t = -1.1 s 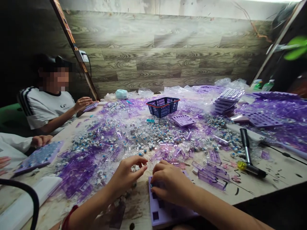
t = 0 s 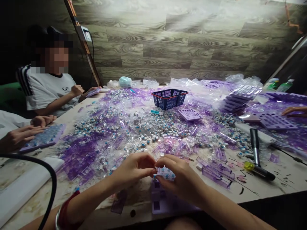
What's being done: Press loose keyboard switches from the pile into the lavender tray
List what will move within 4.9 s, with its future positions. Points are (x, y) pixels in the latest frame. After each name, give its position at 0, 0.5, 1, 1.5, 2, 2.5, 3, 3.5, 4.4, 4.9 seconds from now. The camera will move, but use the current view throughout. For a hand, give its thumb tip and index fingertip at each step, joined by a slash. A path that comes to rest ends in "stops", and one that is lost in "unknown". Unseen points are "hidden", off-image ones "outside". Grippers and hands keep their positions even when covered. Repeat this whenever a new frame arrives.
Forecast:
blue-stem keyboard switch: (155, 170) (153, 175) (153, 176) (154, 175) (155, 176) (154, 176) (153, 174) (155, 178) hidden hidden
left hand: (157, 173)/(157, 168) (154, 178)/(152, 177) (154, 179)/(153, 178) (153, 181)/(151, 181) (153, 179)/(150, 182) (154, 180)/(151, 185) (152, 179)/(150, 182) (152, 183)/(153, 185) (129, 140)/(137, 140) (132, 140)/(136, 142)
right hand: (159, 174)/(156, 170) (160, 178)/(156, 175) (158, 179)/(154, 176) (157, 178)/(155, 178) (159, 178)/(156, 178) (159, 179)/(157, 178) (157, 178)/(154, 176) (158, 183)/(159, 180) (148, 145)/(145, 145) (148, 142)/(146, 139)

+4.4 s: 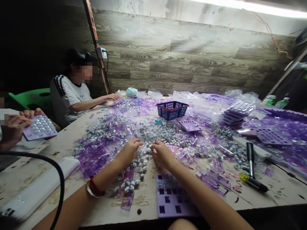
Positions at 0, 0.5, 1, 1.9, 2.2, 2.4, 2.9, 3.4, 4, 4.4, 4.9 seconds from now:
lavender switch tray: (177, 195) (177, 195) (177, 195) (178, 189) stops
blue-stem keyboard switch: hidden hidden (153, 148) (191, 186) (190, 187) (190, 186) (186, 187) (185, 186) (184, 186) (185, 186) hidden
blue-stem keyboard switch: hidden hidden (148, 148) (167, 189) hidden hidden hidden hidden hidden hidden hidden
left hand: (137, 145)/(144, 146) (140, 146)/(143, 148) (147, 148)/(147, 148) (167, 193)/(171, 194) (166, 199)/(171, 202) (166, 198)/(171, 200) (167, 199)/(171, 201) stops
right hand: (153, 151)/(150, 151) (153, 149)/(151, 146) (153, 150)/(152, 150) (192, 187)/(192, 186) (192, 189)/(192, 191) (192, 189)/(188, 186) (189, 189)/(185, 188) (187, 186)/(181, 186) (189, 186)/(179, 178) (186, 183)/(176, 180) (187, 184)/(178, 183)

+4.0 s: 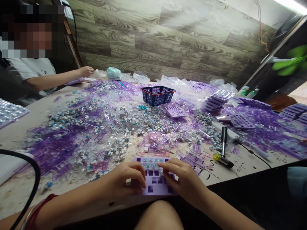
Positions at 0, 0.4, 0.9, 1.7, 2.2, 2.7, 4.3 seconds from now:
lavender switch tray: (155, 176) (155, 176) (155, 177) (144, 179) (144, 178) (144, 177) (140, 175)
blue-stem keyboard switch: hidden hidden hidden (144, 171) (148, 173) (150, 174) (151, 170)
left hand: (143, 189)/(146, 191) (143, 189)/(146, 191) (144, 189)/(146, 191) (140, 175)/(144, 171) (143, 175)/(148, 172) (145, 177)/(154, 174) (150, 182)/(156, 178)
right hand: (166, 172)/(156, 166) (164, 170)/(154, 168) (164, 171)/(156, 171) (161, 172)/(154, 168) (154, 174)/(152, 173) (154, 174)/(151, 175) (151, 174)/(153, 187)

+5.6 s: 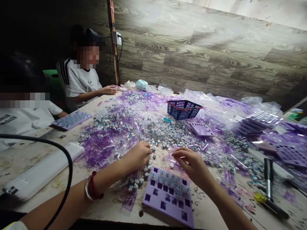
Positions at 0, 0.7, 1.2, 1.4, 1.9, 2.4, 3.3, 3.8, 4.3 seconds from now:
blue-stem keyboard switch: (151, 153) (174, 191) (176, 189) (175, 190) (176, 190) (174, 188) stops
left hand: (149, 155)/(151, 158) (172, 192)/(180, 193) (175, 198)/(177, 194) (174, 195)/(175, 194) (173, 196)/(175, 193) (175, 190)/(172, 193) (178, 193)/(176, 187) (176, 189)/(172, 189) (175, 190)/(169, 195)
right hand: (176, 156)/(171, 157) (198, 189)/(191, 186) (195, 185)/(187, 181) (195, 185)/(187, 181) (196, 185)/(188, 181) (195, 184)/(188, 176) (188, 196)/(183, 191) (179, 193)/(176, 194) (178, 193)/(176, 196)

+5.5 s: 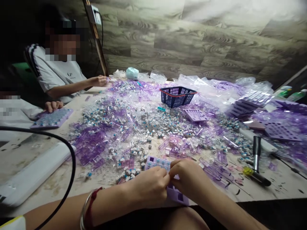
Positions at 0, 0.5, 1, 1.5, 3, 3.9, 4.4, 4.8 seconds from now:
lavender switch tray: (166, 181) (164, 181) (164, 181) (164, 181) (168, 187) (172, 185) (172, 186) (170, 184)
blue-stem keyboard switch: hidden hidden (141, 144) (155, 159) (166, 176) (173, 179) hidden hidden
blue-stem keyboard switch: hidden hidden (152, 146) (162, 168) (170, 179) (177, 180) (178, 177) (176, 177)
left hand: (165, 191)/(158, 191) (143, 142)/(147, 139) (140, 144)/(142, 147) (156, 162)/(158, 157) (165, 181)/(171, 173) (172, 186)/(179, 176) (171, 182)/(178, 181) (171, 181)/(173, 179)
right hand: (174, 178)/(171, 183) (166, 154)/(162, 153) (154, 148)/(149, 147) (163, 171)/(156, 171) (174, 179)/(169, 181) (177, 183)/(173, 181) (177, 182)/(176, 186) (176, 181)/(173, 189)

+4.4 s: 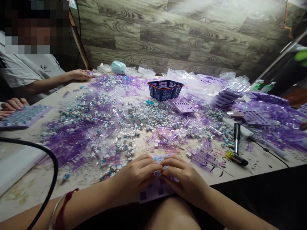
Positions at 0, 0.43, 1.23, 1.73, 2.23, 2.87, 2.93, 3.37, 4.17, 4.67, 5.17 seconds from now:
blue-stem keyboard switch: hidden hidden hidden hidden hidden (137, 134) (137, 134) (146, 135) (150, 174) (147, 173) (147, 173)
left hand: (157, 174)/(164, 173) (157, 174)/(159, 171) (156, 168)/(156, 175) (157, 170)/(155, 181) (155, 172)/(152, 178) (132, 140)/(134, 141) (132, 139)/(134, 142) (137, 145)/(137, 145) (137, 146)/(143, 144) (143, 153)/(151, 151) (144, 153)/(151, 151)
right hand: (163, 174)/(162, 178) (162, 173)/(160, 182) (155, 172)/(159, 184) (161, 171)/(164, 184) (161, 176)/(163, 184) (142, 139)/(133, 135) (141, 139)/(134, 137) (149, 139)/(144, 138) (153, 174)/(150, 182) (155, 173)/(147, 177) (155, 174)/(147, 176)

